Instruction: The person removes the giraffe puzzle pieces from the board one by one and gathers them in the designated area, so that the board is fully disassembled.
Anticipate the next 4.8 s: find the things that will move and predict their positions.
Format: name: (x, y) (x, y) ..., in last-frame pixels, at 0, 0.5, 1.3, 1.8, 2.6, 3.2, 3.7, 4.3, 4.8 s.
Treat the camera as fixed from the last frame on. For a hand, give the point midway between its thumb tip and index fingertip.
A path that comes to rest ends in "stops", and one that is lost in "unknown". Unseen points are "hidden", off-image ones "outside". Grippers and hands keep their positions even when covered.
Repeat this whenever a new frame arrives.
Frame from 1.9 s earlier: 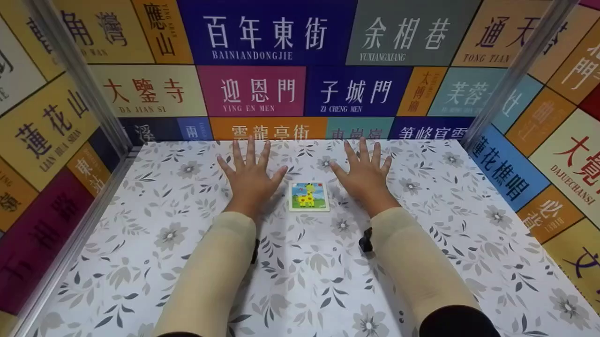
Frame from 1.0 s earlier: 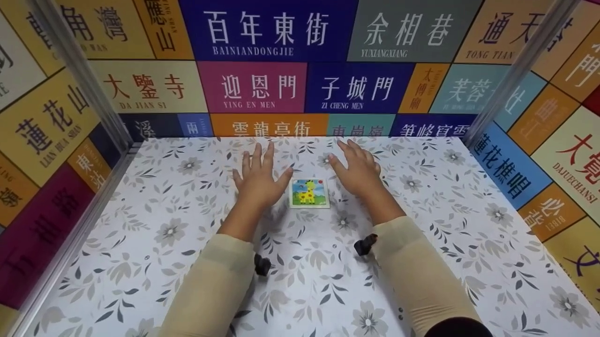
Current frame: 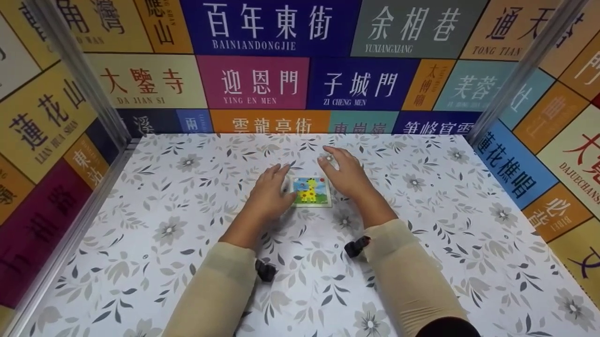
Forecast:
light blue sky corner puzzle piece: (300, 183) (300, 183) (297, 186) (296, 188) (296, 187) (295, 187) (295, 184) (318, 175) (332, 175)
left hand: (298, 174) (302, 191) (298, 196) stops
right hand: (326, 149) (311, 161) (303, 173) (303, 182) (302, 183) (303, 181) (306, 175) (328, 162) (343, 163)

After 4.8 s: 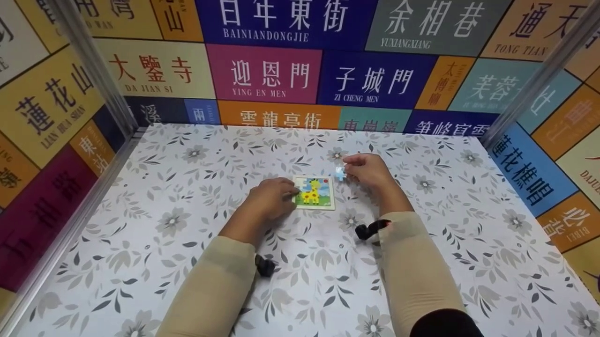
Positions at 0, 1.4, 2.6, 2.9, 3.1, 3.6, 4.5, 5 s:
giraffe head puzzle piece: (314, 183) (314, 183) (310, 186) (310, 186) (310, 185) (310, 182) (335, 167) (356, 169)
right hand: (352, 160) (334, 161) (311, 182) (310, 184) (311, 184) (318, 177) (345, 157) (366, 159)

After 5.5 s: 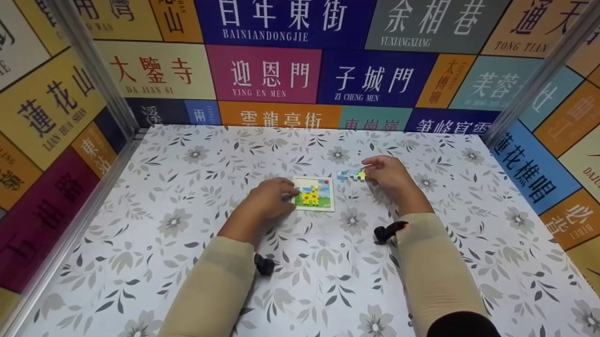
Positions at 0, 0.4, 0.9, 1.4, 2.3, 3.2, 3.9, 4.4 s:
right hand: (371, 164) (370, 166) (370, 166) (370, 163) (327, 162) (326, 184) (325, 185) (328, 174)

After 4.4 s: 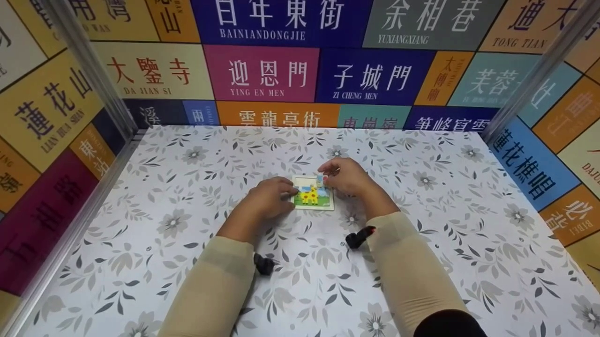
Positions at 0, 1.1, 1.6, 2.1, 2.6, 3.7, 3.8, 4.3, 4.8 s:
sky puzzle piece with red sun: (322, 179) (356, 168) (373, 174) (373, 175) (372, 174) hidden hidden (372, 175) (372, 175)
right hand: (327, 173) (363, 159) (381, 161) (382, 164) (382, 163) (316, 159) (312, 162) (310, 183) (309, 189)

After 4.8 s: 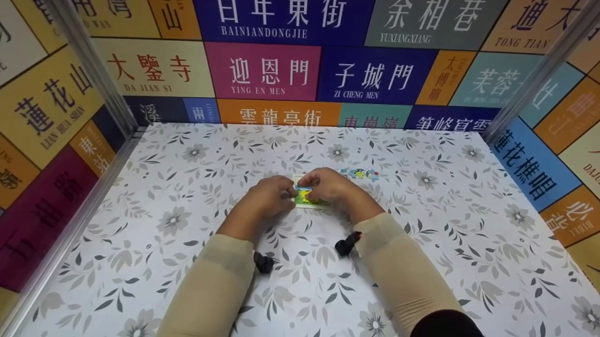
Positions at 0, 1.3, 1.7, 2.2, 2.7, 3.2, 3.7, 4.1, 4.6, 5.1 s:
blue-green puzzle piece with yellow patch: (302, 191) (301, 190) (300, 190) (301, 190) (301, 189) (301, 189) (319, 169) (339, 173) (343, 183) (344, 184)
right hand: (310, 188) (311, 184) (310, 185) (308, 186) (307, 184) (310, 181) (329, 162) (349, 161) (353, 171) (354, 172)

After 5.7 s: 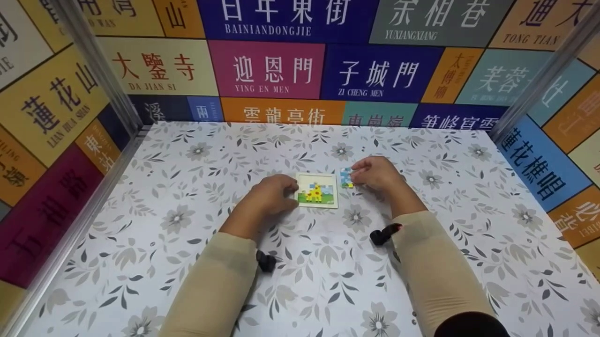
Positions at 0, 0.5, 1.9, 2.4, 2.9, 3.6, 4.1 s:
yellow giraffe body puzzle piece: (316, 190) (316, 190) (316, 190) (316, 190) (315, 188) (333, 178) (361, 178)
right hand: (358, 170) (345, 167) (321, 183) (322, 185) (322, 184) (341, 170) (368, 172)

